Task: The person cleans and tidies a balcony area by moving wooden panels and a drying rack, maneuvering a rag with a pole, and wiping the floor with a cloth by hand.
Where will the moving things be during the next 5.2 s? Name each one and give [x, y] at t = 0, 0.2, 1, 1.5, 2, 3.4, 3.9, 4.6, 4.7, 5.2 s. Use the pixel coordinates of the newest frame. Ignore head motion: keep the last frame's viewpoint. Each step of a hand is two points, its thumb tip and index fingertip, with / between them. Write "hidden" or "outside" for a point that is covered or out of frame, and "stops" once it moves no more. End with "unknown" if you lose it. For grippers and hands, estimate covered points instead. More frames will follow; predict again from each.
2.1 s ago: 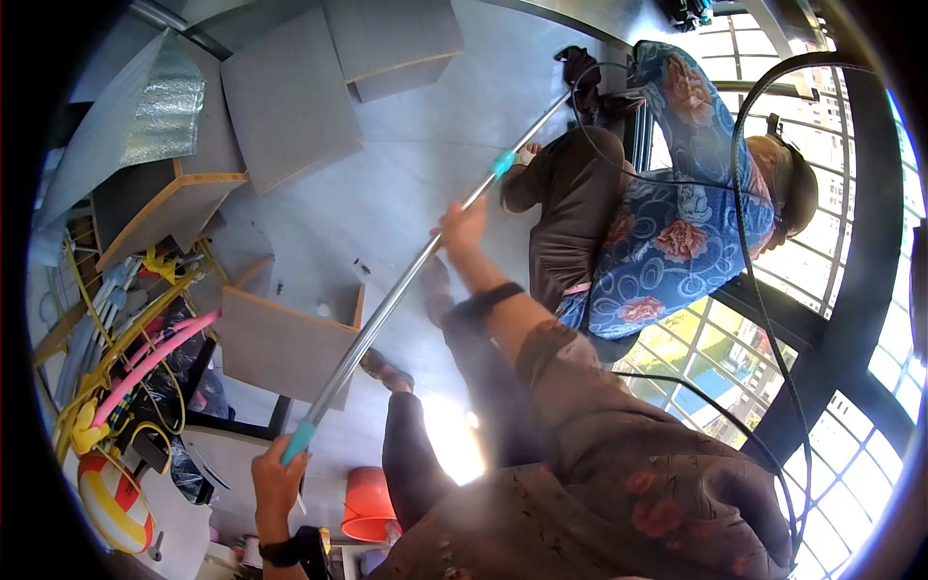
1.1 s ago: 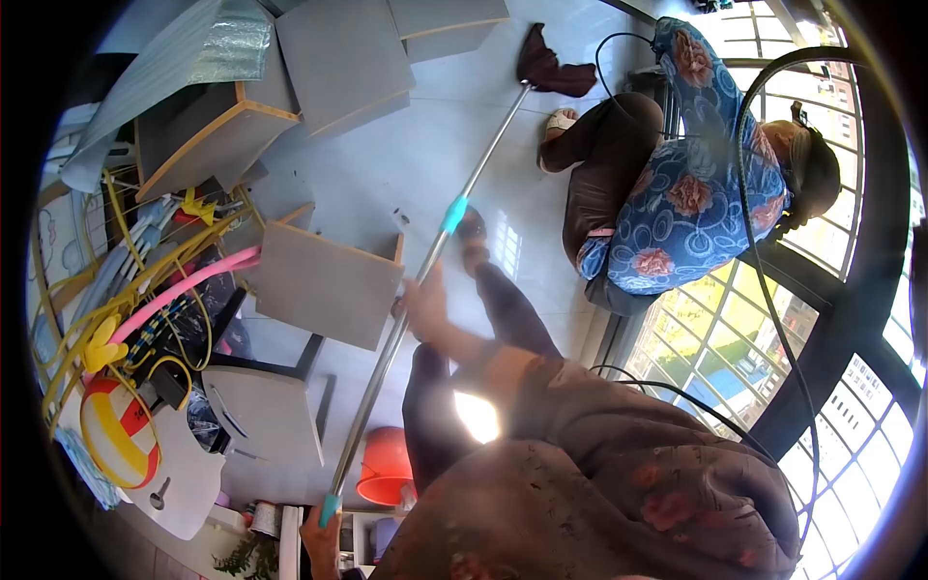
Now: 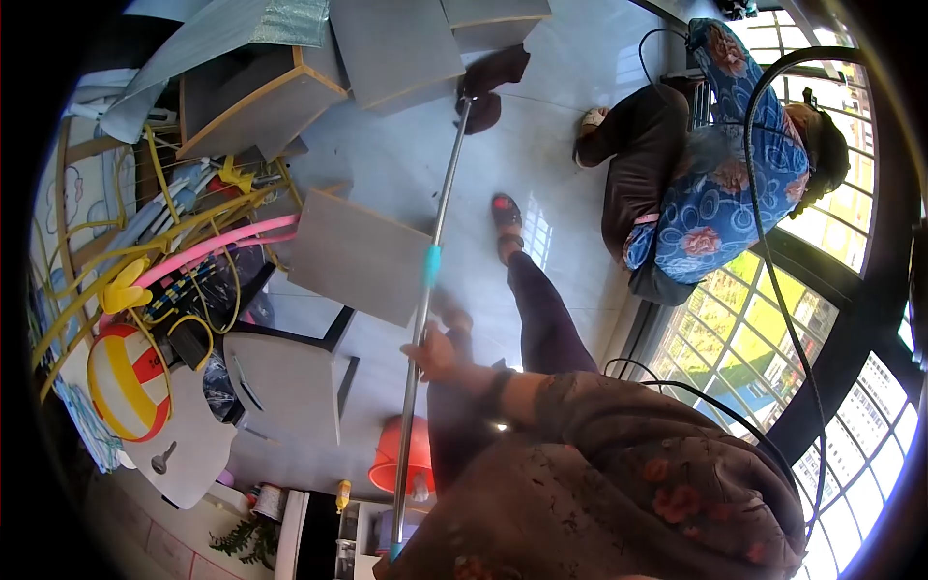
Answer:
metal pole with teal grips: [432, 265] [445, 284] [521, 182] [589, 124] [601, 120] [475, 174] [393, 312] [447, 276] [452, 253] [443, 243]
dark maroon rag: [489, 84] [477, 100] [559, 93] [620, 82] [620, 80] [588, 94] [495, 147] [489, 141] stops
left hand: [408, 550]/[400, 555] [414, 555]/[407, 560] [334, 460]/[315, 468] [328, 313]/[308, 311] [408, 331]/[385, 332] [287, 492]/[274, 493] outside [328, 564]/[316, 567] [358, 532]/[341, 529] [385, 482]/[366, 488]
right hand: [405, 347]/[423, 335] [412, 370]/[429, 360] [470, 222]/[478, 224] [535, 137]/[533, 143] [559, 139]/[559, 146] [418, 212]/[420, 227] [347, 380]/[357, 382] [391, 344]/[399, 345] [404, 316]/[409, 321] [445, 260]/[450, 271]

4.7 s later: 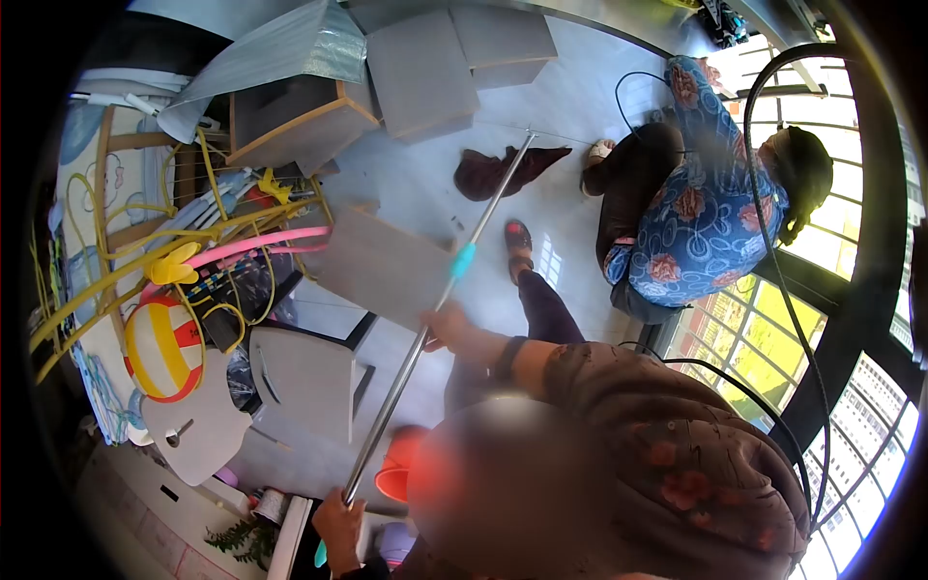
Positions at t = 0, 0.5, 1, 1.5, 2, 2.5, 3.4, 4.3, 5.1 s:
metal pole with teal grips: [463, 262] [460, 240] [417, 292] [291, 282] [293, 197] [312, 177] [315, 199] [323, 228] [335, 174]
left hand: [361, 500]/[345, 497] [392, 447]/[375, 452] [365, 492]/[354, 500] [399, 446]/[397, 458] [370, 339]/[367, 349] [374, 302]/[372, 311] [364, 284]/[356, 292] [344, 255]/[340, 270] [421, 134]/[412, 131]
right hand: [420, 313]/[424, 318] [456, 269]/[460, 279] [443, 263]/[441, 272] [286, 242]/[296, 239] [236, 194]/[227, 183] [221, 20]/outside outside [560, 65]/[558, 69] [553, 42]/[566, 47]

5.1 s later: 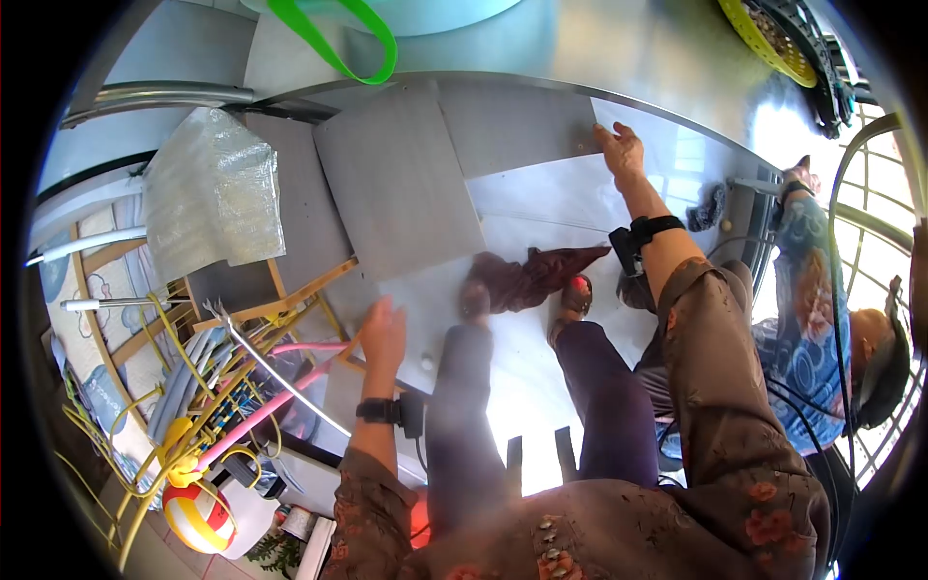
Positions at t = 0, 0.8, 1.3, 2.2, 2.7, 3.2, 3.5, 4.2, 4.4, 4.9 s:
small grey wooden panel shelf: [519, 128] [578, 125] [641, 127] [655, 135] [683, 141] [698, 151] [702, 152] [720, 161] stops
grey wooden panel shelf: [399, 181] [410, 169] [411, 169] [422, 171] [421, 170] [417, 173] [409, 176] [408, 176] [407, 175] [509, 124]
left hand: [400, 310]/[389, 300] [453, 191]/[452, 171] [452, 186]/[452, 167] [451, 190]/[452, 171] [431, 187]/[432, 169] [417, 187]/[416, 171] [398, 183]/[393, 170] [366, 198]/[329, 194] [365, 200]/[329, 196] [455, 106]/[433, 91]
right hand: [596, 126]/[615, 126] [632, 101]/[632, 107] [709, 106]/[720, 101] [629, 96]/[632, 91] [684, 114]/[686, 108] [704, 123]/[706, 117] [715, 128]/[715, 121] [502, 180]/[500, 180] [460, 204]/[461, 199] [570, 105]/[565, 109]

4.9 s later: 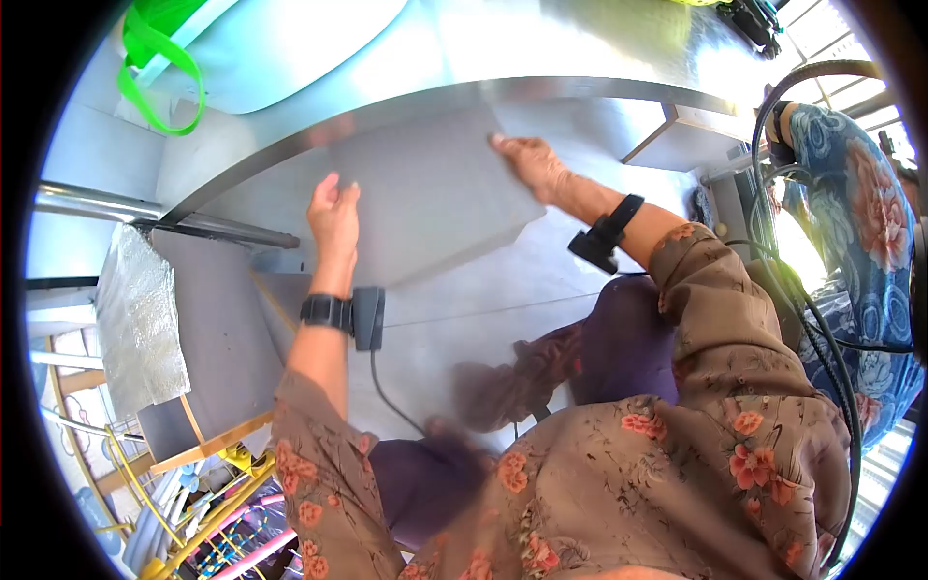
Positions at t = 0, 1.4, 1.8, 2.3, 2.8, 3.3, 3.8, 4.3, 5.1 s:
grey wooden panel shelf: [428, 188] [593, 125] [608, 119] [592, 128] [586, 134] [573, 144] stops
silver foil insulation sheet: [139, 322] [139, 322] [139, 322] [139, 322] [139, 322] [139, 322] [139, 322] [117, 315] [94, 437]
left hand: [356, 183]/[333, 175] [544, 134]/[539, 140] [555, 104]/[549, 117] [542, 121]/[527, 119] [418, 189]/[418, 197] [426, 201]/[429, 203] [146, 389]/[144, 386] [131, 398]/[120, 384] unknown
right hand: [491, 141]/[491, 153] [644, 119]/[639, 129] [652, 108]/[649, 117] [653, 114]/[656, 124] [644, 109]/[656, 112] [626, 114]/[616, 117] [523, 178]/[526, 190] [397, 244]/[402, 245] [227, 471]/[178, 450]

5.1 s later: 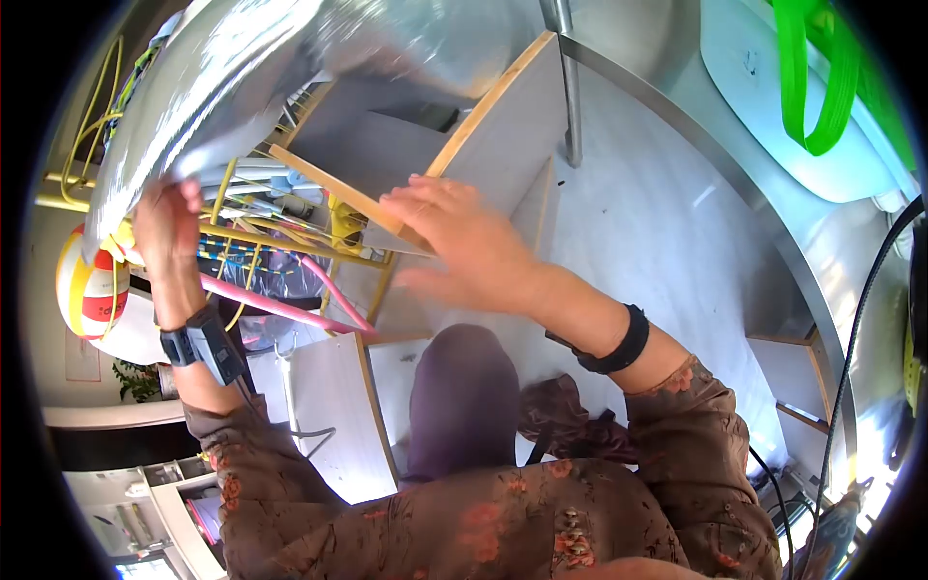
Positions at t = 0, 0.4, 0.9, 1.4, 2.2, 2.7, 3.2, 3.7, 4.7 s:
large grey wooden panel shelf: [428, 152] [428, 152] [453, 194] [485, 238] [574, 341] [626, 421] [628, 364] [654, 333] [643, 313]
silver foil insulation sheet: [268, 65] [465, 104] stops
left hand: [158, 158]/[174, 146] [329, 214]/[336, 168] [426, 247]/[388, 215] [514, 291]/[465, 237] [677, 473]/[686, 423] [737, 481]/[744, 415] [752, 363]/[712, 322] [749, 288]/[721, 276] [726, 221]/[692, 209]
right hand: [411, 275]/[391, 203] [415, 268]/[394, 200] [494, 276]/[546, 212] [559, 356]/[610, 282] [708, 515]/[738, 433] [768, 518]/[790, 444] [771, 363]/[760, 333] [804, 339]/[809, 320] [649, 403]/[639, 409]

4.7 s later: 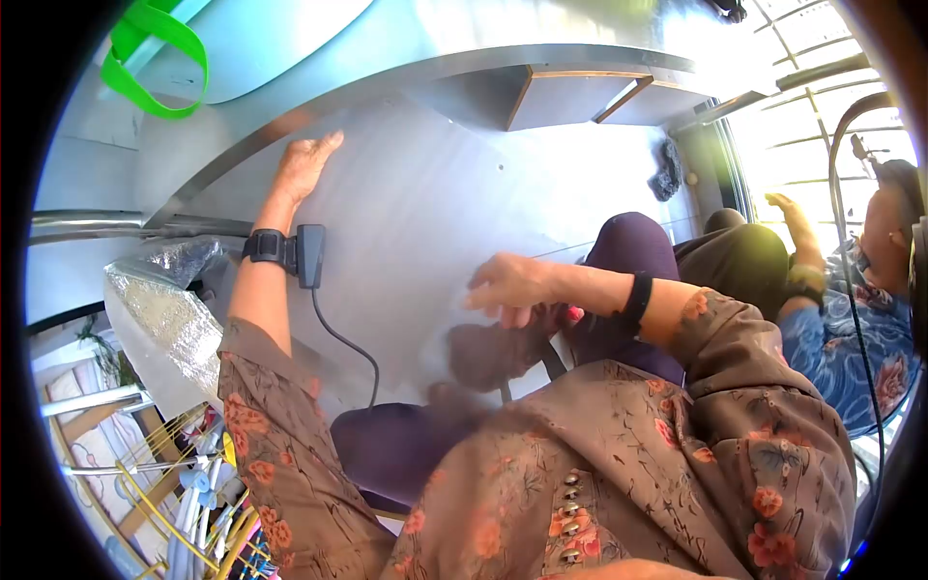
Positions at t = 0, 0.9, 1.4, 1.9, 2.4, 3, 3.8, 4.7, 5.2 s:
large grey wooden panel shelf: [406, 246] [358, 221] [405, 179] [450, 133] [452, 116] [462, 116] [440, 123] stops
silver foil insulation sheet: [171, 319] [171, 319] [171, 319] [171, 319] [171, 319] [171, 319] [171, 319] [196, 352] [249, 438]
left hand: [341, 135]/[319, 166] [269, 196]/[268, 220] [308, 205]/[316, 217] [365, 134]/[371, 140] [374, 107]/[378, 110] [383, 106]/[386, 109] [339, 367]/[355, 357] [223, 429]/[232, 434] [379, 524]/[389, 518]
right hand: [470, 298]/[481, 302] [406, 214]/[410, 232] [477, 204]/[484, 214] [518, 117]/[516, 127] [518, 70]/[517, 73] [530, 66]/[527, 79] [479, 328]/[481, 341] [165, 306]/[204, 305] [245, 389]/[258, 383]

